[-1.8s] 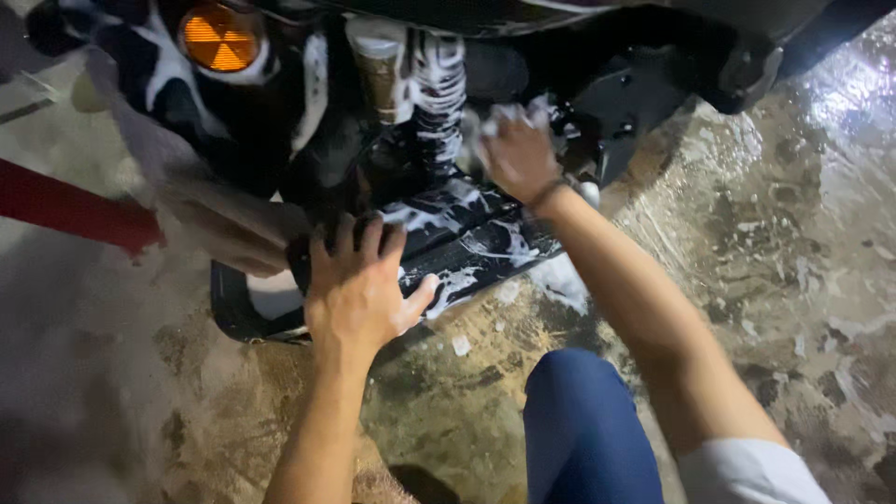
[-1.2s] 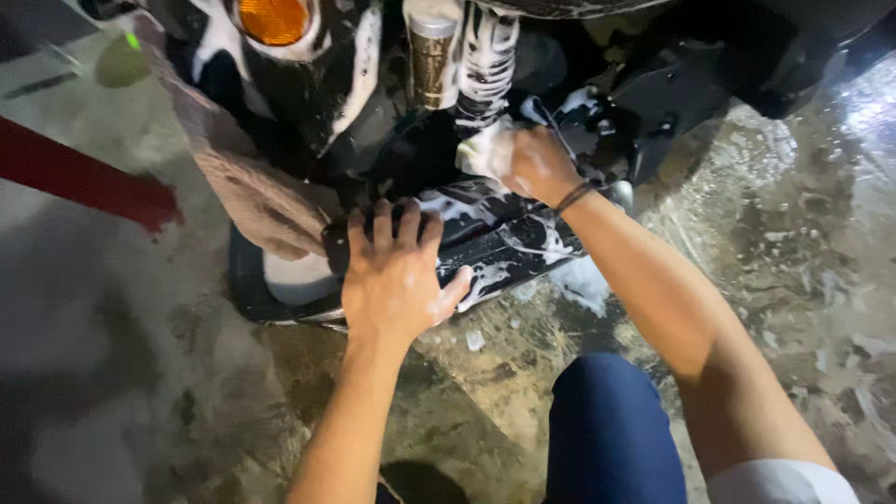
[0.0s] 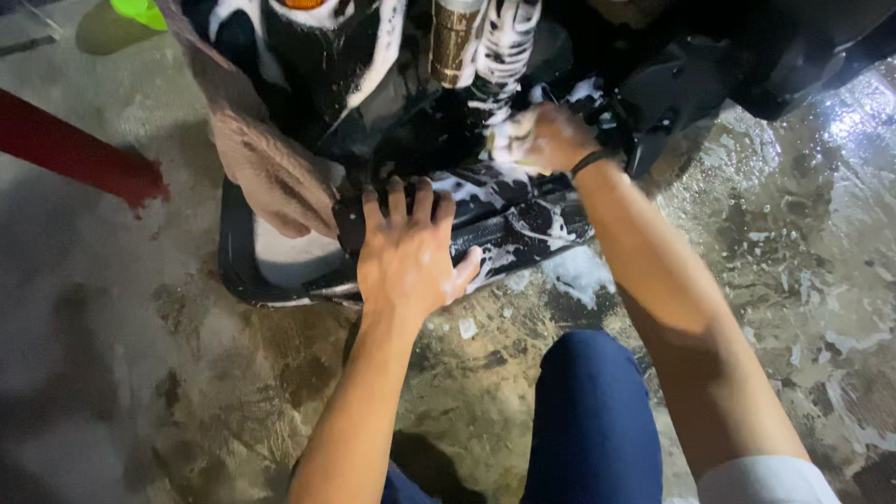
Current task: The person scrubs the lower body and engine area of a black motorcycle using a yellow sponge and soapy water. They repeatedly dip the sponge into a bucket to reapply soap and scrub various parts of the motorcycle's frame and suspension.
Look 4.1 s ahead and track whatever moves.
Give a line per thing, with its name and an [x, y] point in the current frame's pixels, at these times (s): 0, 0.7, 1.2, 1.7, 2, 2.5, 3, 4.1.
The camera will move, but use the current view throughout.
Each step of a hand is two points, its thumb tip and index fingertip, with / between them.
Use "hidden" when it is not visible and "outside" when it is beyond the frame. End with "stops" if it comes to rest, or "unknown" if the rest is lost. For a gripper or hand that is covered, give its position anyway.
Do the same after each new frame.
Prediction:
yellow sponge: [510, 140] [493, 101] [580, 121] [510, 135] [514, 190] [509, 183] [489, 195] [454, 374]
black plastic basin: [291, 245] [291, 245] [291, 245] [291, 245] [291, 245] [289, 238] [309, 273] [393, 379]
left hand: [476, 253]/[439, 195] [477, 249]/[441, 189] [469, 244]/[428, 186] [468, 243]/[430, 194] [432, 240]/[422, 231] [343, 311]/[321, 285] [381, 291]/[373, 287] [522, 410]/[501, 369]
right hand: [525, 146]/[526, 124] [472, 149]/[480, 137] [563, 126]/[561, 124] [516, 155]/[509, 155] [514, 197]/[506, 175] [544, 208]/[515, 173] [477, 216]/[479, 177] [471, 403]/[449, 382]

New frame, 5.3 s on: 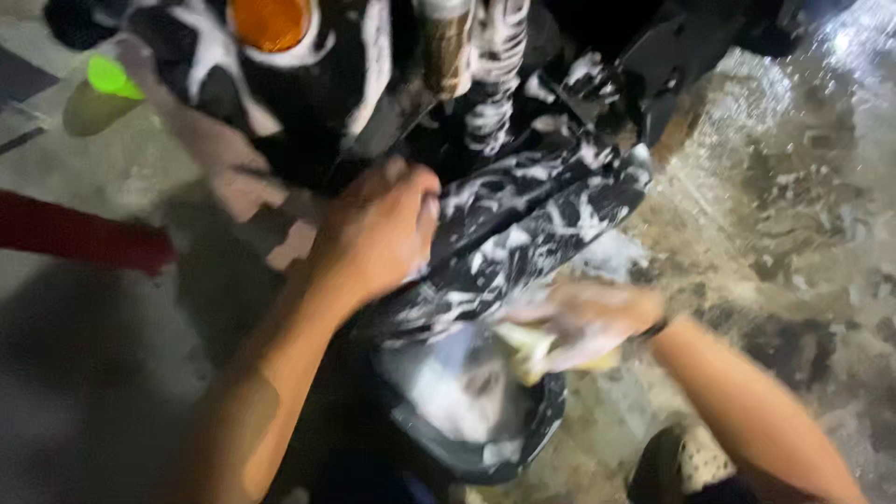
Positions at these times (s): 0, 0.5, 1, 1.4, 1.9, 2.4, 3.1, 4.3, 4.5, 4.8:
yellow sponge: [549, 343] [429, 188] [417, 189] [419, 181] [411, 183] [406, 171] [420, 197] [424, 173] stops
left hand: [444, 217]/[440, 205] [397, 188]/[385, 119] [385, 186]/[385, 119] [390, 179]/[383, 114] [381, 117]/[375, 88] [376, 154]/[367, 115] [395, 159]/[407, 127] [402, 140]/[408, 86] [398, 143]/[398, 95] [388, 152]/[381, 131]
right hand: [541, 373]/[497, 331] [420, 165]/[428, 167] [426, 164]/[423, 160] [420, 162]/[422, 160] [428, 168]/[429, 164] [417, 159]/[425, 162] [413, 172]/[408, 175] [419, 166]/[419, 170] [420, 163]/[424, 163] [426, 162]/[432, 163]

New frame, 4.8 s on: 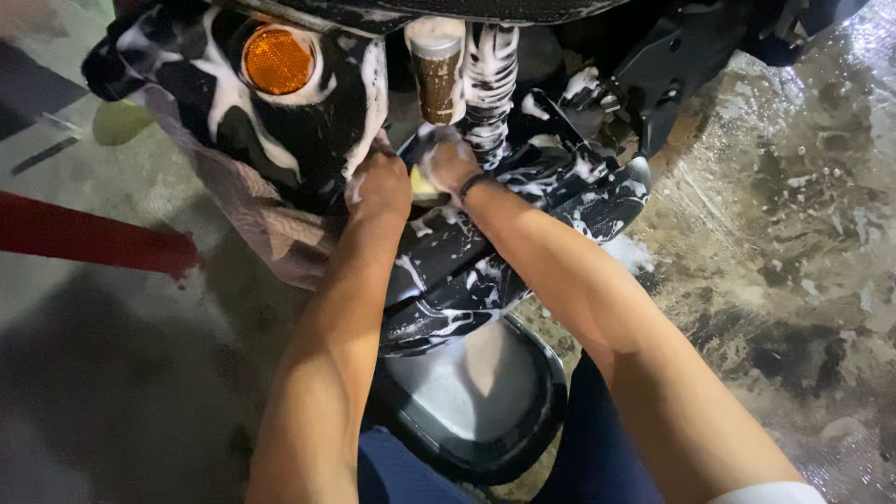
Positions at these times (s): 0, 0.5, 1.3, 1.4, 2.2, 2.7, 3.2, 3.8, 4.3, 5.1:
yellow sponge: [426, 176] [420, 184] [419, 192] [427, 189] [427, 166] [421, 159] [430, 162] [430, 149] [422, 155] [424, 155]
left hand: [391, 168]/[382, 146] [392, 162]/[396, 103] [391, 157]/[389, 126] [390, 156]/[387, 123] [391, 159]/[392, 130] [387, 194]/[376, 133] [405, 172]/[406, 129] [382, 201]/[374, 184] [393, 169]/[384, 141] [391, 183]/[387, 137]
right hand: [430, 168]/[437, 168] [415, 170]/[423, 166] [411, 173]/[412, 157] [413, 181]/[415, 156] [435, 188]/[443, 186] [426, 177]/[433, 174] [425, 176]/[434, 177] [420, 162]/[432, 164] [421, 174]/[428, 176] [419, 171]/[425, 171]

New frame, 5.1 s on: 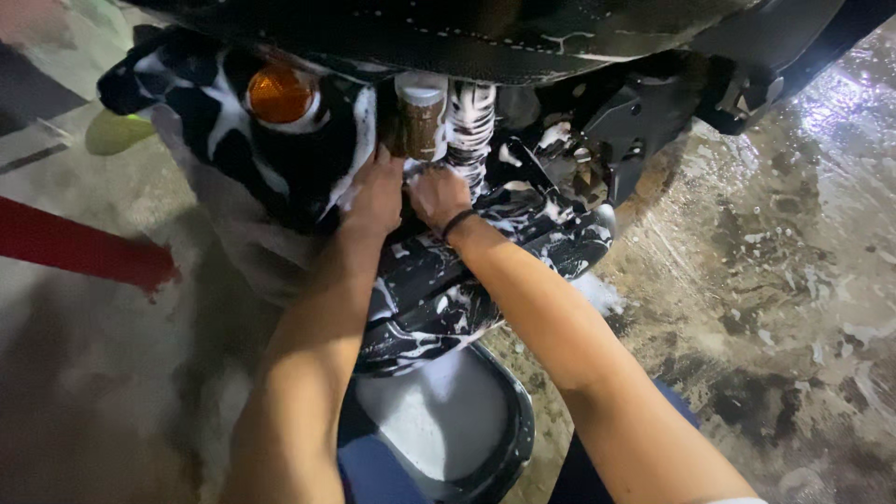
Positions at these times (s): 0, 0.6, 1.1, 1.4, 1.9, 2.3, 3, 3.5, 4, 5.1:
yellow sponge: [420, 174] [422, 172] [417, 170] [425, 166] [446, 251] [460, 219] [415, 217] [504, 162] [508, 181] [584, 167]
left hand: [387, 196]/[388, 153] [381, 197]/[375, 201] [382, 173]/[384, 136] [377, 192]/[371, 167] [384, 233]/[384, 220] [458, 299]/[429, 251] [451, 312]/[430, 283] [457, 316]/[433, 284] [473, 325]/[437, 283] [592, 218]/[551, 154]
right hand: [414, 188]/[419, 188] [417, 170]/[425, 183] [419, 190]/[428, 193] [419, 184]/[426, 193] [464, 274]/[461, 213] [443, 228]/[453, 210] [436, 229]/[426, 206] [506, 180]/[505, 157] [508, 198]/[510, 187] [591, 176]/[606, 180]

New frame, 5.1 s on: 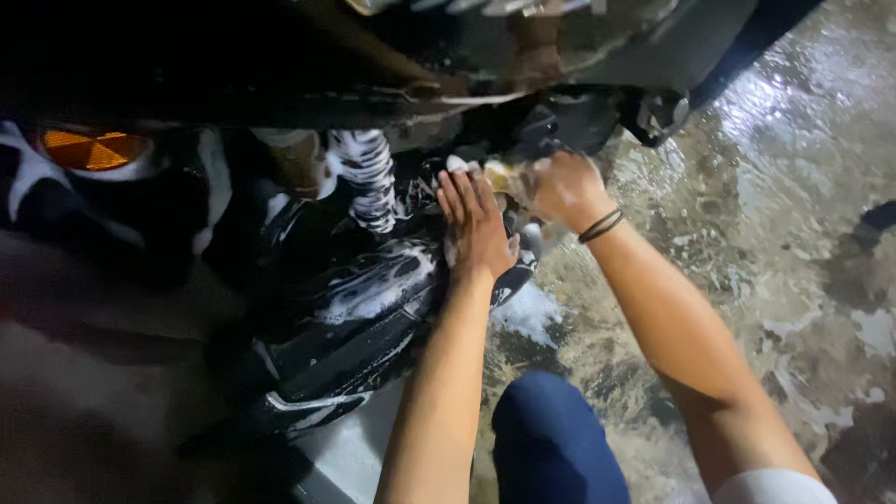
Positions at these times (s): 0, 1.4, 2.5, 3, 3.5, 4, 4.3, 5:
yellow sponge: [510, 179] [479, 144] [480, 156] [468, 349] [397, 419] [368, 422] [361, 395] [444, 313]
left hand: [513, 234]/[469, 170] [512, 196]/[447, 150] [528, 265]/[529, 251] [438, 355]/[437, 340] [350, 449]/[339, 431] [365, 436]/[351, 400] [365, 386]/[341, 375] [459, 326]/[453, 310]
right hand: [515, 189]/[533, 192] [496, 176]/[490, 156] [492, 166]/[474, 156] [482, 355]/[450, 353] [399, 415]/[385, 415] [381, 433]/[356, 402] [376, 416]/[367, 399] [460, 325]/[458, 316]

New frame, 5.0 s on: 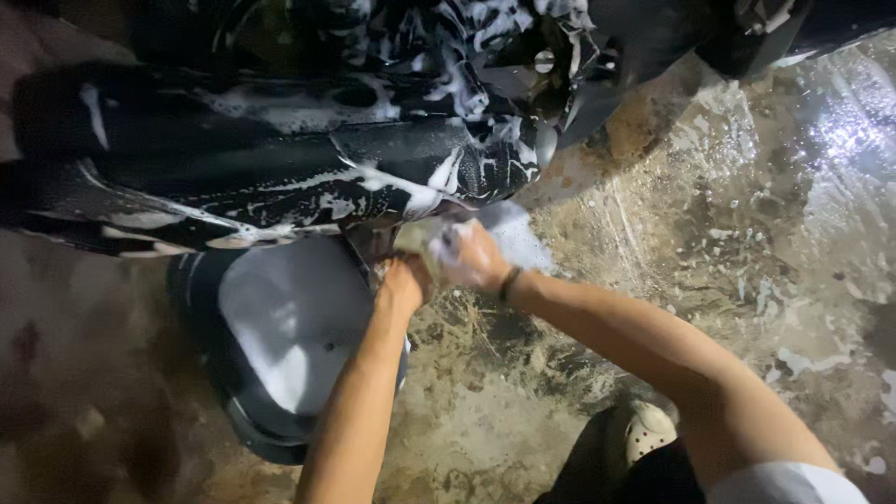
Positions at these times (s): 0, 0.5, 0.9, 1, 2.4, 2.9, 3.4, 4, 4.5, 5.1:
yellow sponge: [423, 244] [469, 294] [388, 283] [388, 289] [532, 91] [505, 86] [517, 86] [523, 82] [479, 78] [486, 67]
left hand: [435, 265]/[434, 246] [457, 291]/[480, 235] [413, 324]/[414, 291] [414, 324]/[412, 292] [486, 109]/[479, 66] [478, 93]/[465, 57] [478, 91]/[466, 57] [479, 109]/[469, 63] [486, 126]/[475, 87] [482, 128]/[468, 87]
right hand: [436, 259]/[437, 250] [473, 288]/[463, 269] [503, 285]/[485, 268] [501, 289]/[487, 274] [539, 112]/[537, 92] [510, 92]/[518, 86] [522, 93]/[514, 94] [521, 86]/[522, 97] [496, 86]/[504, 79] [494, 66]/[499, 75]

